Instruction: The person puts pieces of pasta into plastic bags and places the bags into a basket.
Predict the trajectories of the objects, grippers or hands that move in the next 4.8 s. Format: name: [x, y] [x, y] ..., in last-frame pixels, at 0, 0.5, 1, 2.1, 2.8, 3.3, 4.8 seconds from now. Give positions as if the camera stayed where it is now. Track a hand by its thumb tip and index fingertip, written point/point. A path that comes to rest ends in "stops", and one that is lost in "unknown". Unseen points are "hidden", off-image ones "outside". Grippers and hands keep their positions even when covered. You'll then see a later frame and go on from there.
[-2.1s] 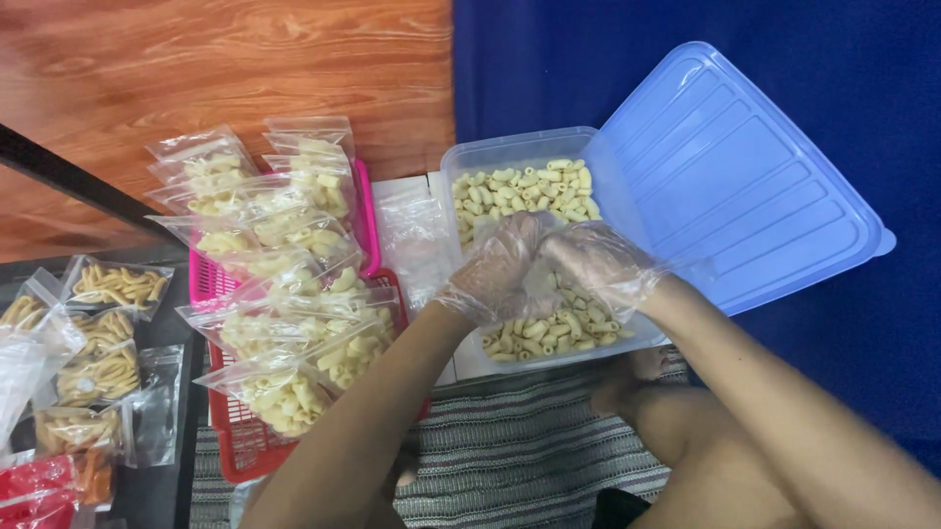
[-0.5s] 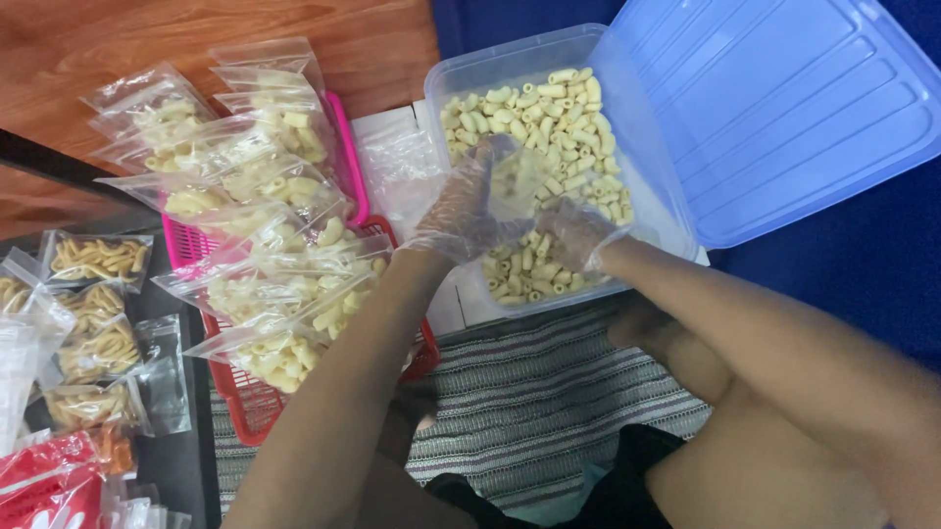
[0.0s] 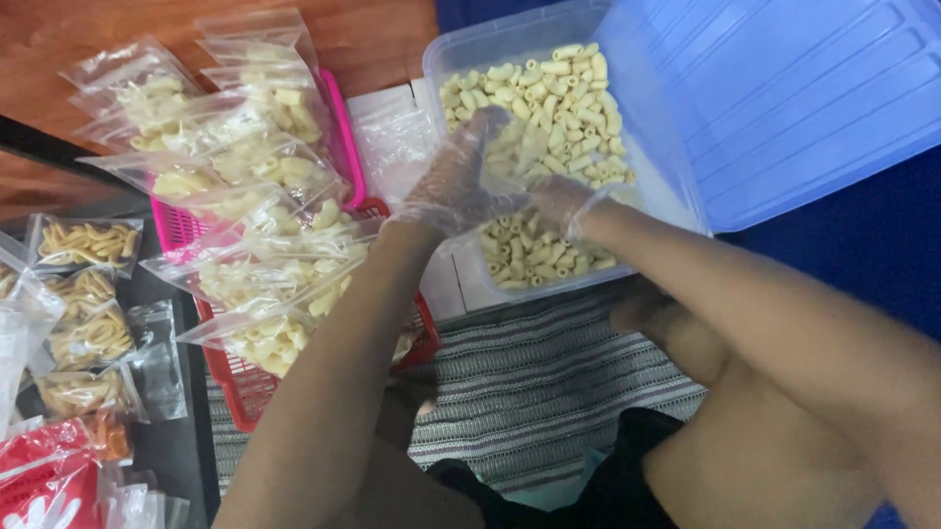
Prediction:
clear zip plastic bag: [515, 159] [525, 161] [540, 174] [535, 125] [542, 127] [529, 164] [517, 182]
handful of macaroni: hidden [574, 170] [559, 143] hidden hidden hidden hidden
left hand: [527, 209]/[509, 128] [537, 211]/[517, 127] [568, 210]/[530, 124] [542, 176]/[537, 161] [519, 141]/[515, 82] [561, 204]/[505, 72] [546, 254]/[529, 129]
right hand: [522, 198]/[520, 209] [567, 185]/[567, 171] [552, 167]/[544, 138] [538, 154]/[549, 141] [556, 146]/[542, 124] [518, 240]/[517, 113] [519, 168]/[525, 151]

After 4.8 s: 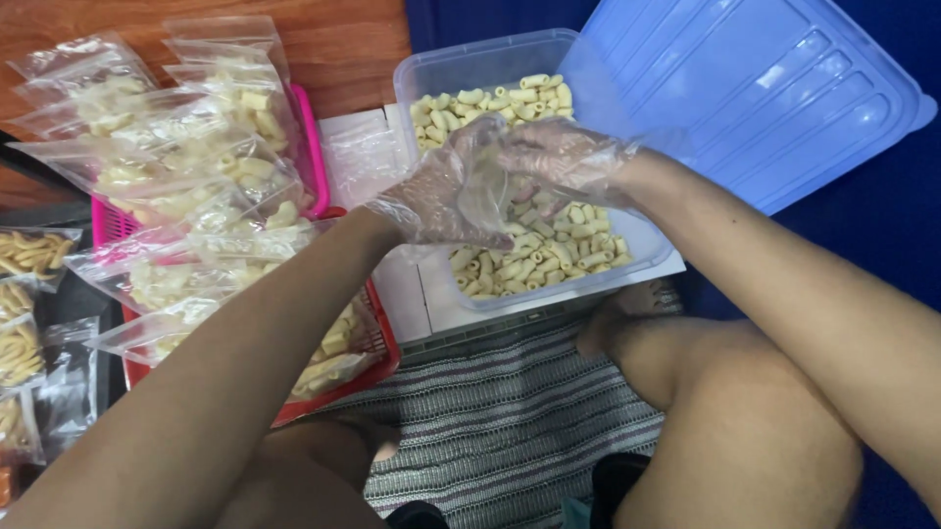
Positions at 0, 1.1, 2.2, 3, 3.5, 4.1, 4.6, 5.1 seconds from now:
clear zip plastic bag: [487, 179] [495, 154] [485, 181] [488, 175] [487, 174] [485, 181] [495, 189] [490, 183]
handful of macaroni: hidden hidden hidden hidden hidden hidden [533, 222] [547, 93]
left hand: [518, 255]/[499, 130] [521, 200]/[497, 112] [508, 237]/[494, 140] [507, 226]/[498, 130] [511, 219]/[495, 128] [496, 224]/[491, 132] [515, 235]/[507, 146] [512, 233]/[495, 129]
right hand: [488, 155]/[495, 150] [537, 116]/[529, 151] [540, 168]/[539, 151] [539, 161]/[525, 123] [485, 258]/[474, 218] [576, 248]/[555, 183] [536, 243]/[519, 223] [522, 103]/[525, 86]

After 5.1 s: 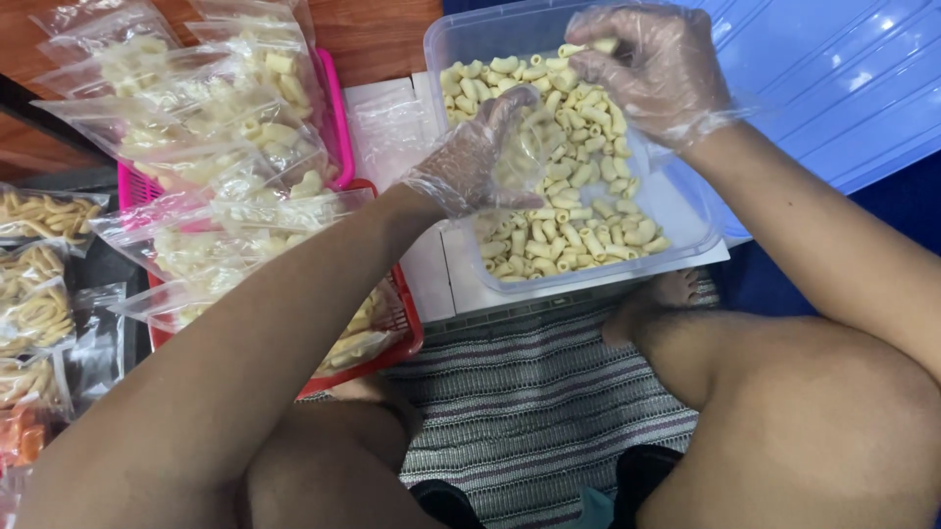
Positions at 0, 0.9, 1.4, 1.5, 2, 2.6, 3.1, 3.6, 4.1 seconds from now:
clear zip plastic bag: [523, 151] [521, 149] [526, 148] [524, 147] [518, 149] [529, 146] [542, 139] [552, 125] [538, 121]
handful of macaroni: hidden [546, 208] [581, 140] [602, 84] [544, 107] hidden hidden hidden hidden
left hand: [545, 206]/[533, 92] [546, 203]/[529, 92] [549, 204]/[535, 98] [550, 202]/[533, 93] [549, 192]/[542, 89] [556, 193]/[532, 88] [546, 90]/[508, 24] [530, 150]/[517, 137] [504, 122]/[505, 128]
right hand: [565, 60]/[570, 41] [548, 224]/[533, 187] [575, 133]/[569, 134] [588, 90]/[576, 92] [535, 133]/[526, 100] [558, 94]/[553, 69] [544, 115]/[534, 106] [541, 112]/[548, 98] [531, 130]/[541, 121]

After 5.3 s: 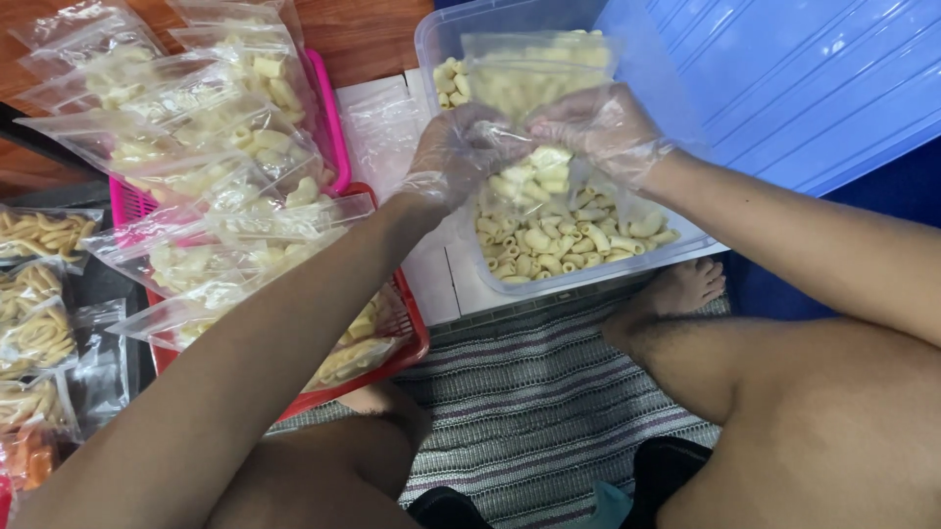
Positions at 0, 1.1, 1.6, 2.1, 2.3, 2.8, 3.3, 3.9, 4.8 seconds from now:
clear zip plastic bag: [534, 125] [548, 112] [548, 116] [562, 101] [567, 104] [560, 102] [555, 102] [544, 111] [540, 132]
left hand: [533, 153]/[511, 128] [527, 145]/[515, 113] [515, 155]/[505, 121] [538, 153]/[491, 51] [524, 176]/[524, 121] [512, 166]/[512, 118] [537, 173]/[510, 106] [518, 153]/[519, 126] [523, 103]/[525, 115]
right hand: [526, 134]/[533, 119] [542, 154]/[547, 152] [537, 170]/[546, 186] [550, 144]/[547, 145] [553, 141]/[557, 142] [554, 135]/[551, 139] [558, 116]/[554, 134] [548, 120]/[539, 141] [543, 158]/[531, 152]

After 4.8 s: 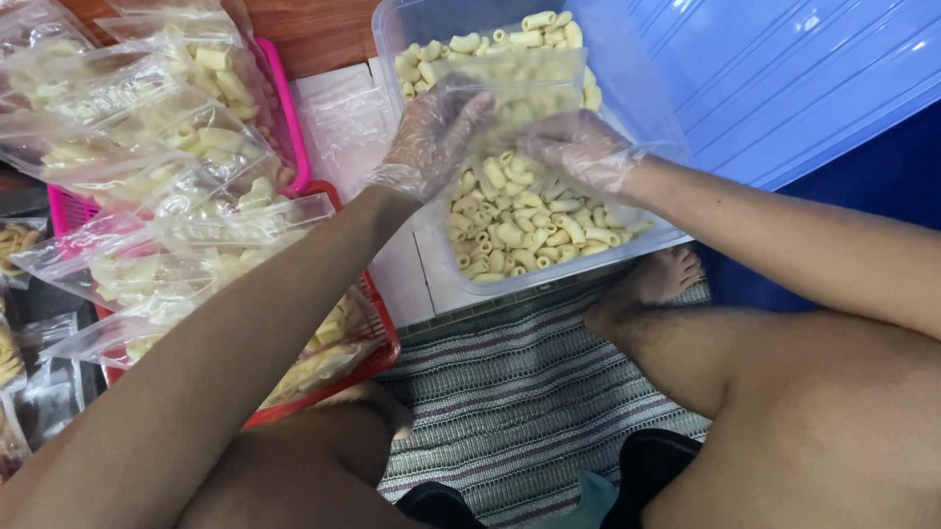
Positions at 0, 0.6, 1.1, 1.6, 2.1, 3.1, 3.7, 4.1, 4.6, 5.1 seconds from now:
clear zip plastic bag: [509, 125] [499, 109] [483, 117] [489, 129] [499, 133] [521, 127] [503, 111] [500, 101] [530, 103] [496, 99]
left hand: [488, 95]/[492, 107] [456, 84]/[464, 94] [487, 121]/[470, 68] [534, 141]/[480, 51] [550, 160]/[483, 33] [523, 88]/[514, 38] [544, 123]/[510, 67] [542, 119]/[532, 113] [567, 119]/outside [531, 106]/[495, 1]
right hand: [513, 152]/[502, 146] [510, 171]/[511, 177] [511, 187]/[505, 189] [509, 192]/[500, 195] [503, 207]/[510, 218] [493, 235]/[480, 132] [513, 196]/[515, 111] [506, 189]/[535, 92] [493, 204]/[477, 124] [532, 229]/[516, 195]

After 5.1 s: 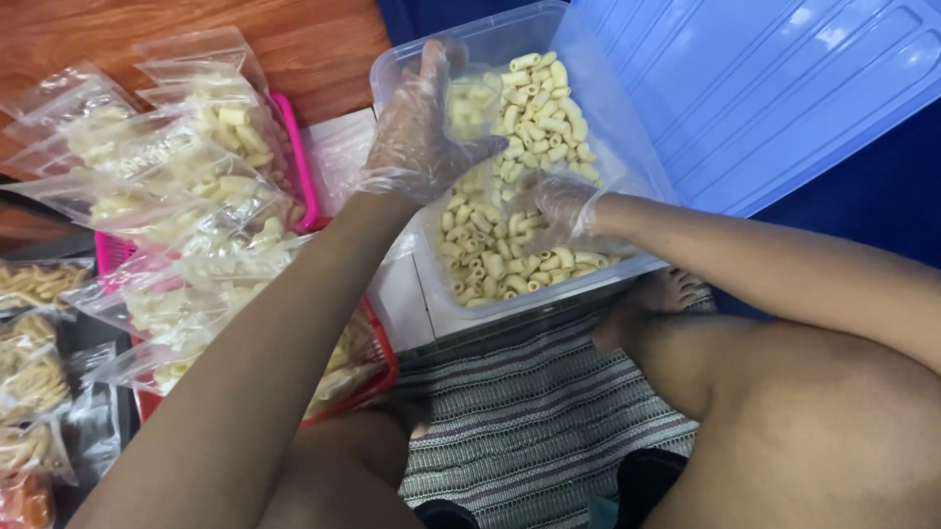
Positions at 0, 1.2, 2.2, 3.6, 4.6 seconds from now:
clear zip plastic bag: [473, 140] [480, 155] [499, 160] [499, 166] [485, 164]
handful of macaroni: [523, 220] [572, 71] [535, 87] [525, 73] hidden
left hand: [507, 144]/[466, 57] [527, 154]/[465, 88] [534, 160]/[482, 91] [532, 173]/[476, 101] [520, 162]/[466, 93]
right hand: [524, 252]/[510, 221] [567, 96]/[554, 91] [539, 89]/[529, 106] [511, 93]/[508, 72] [558, 167]/[539, 168]

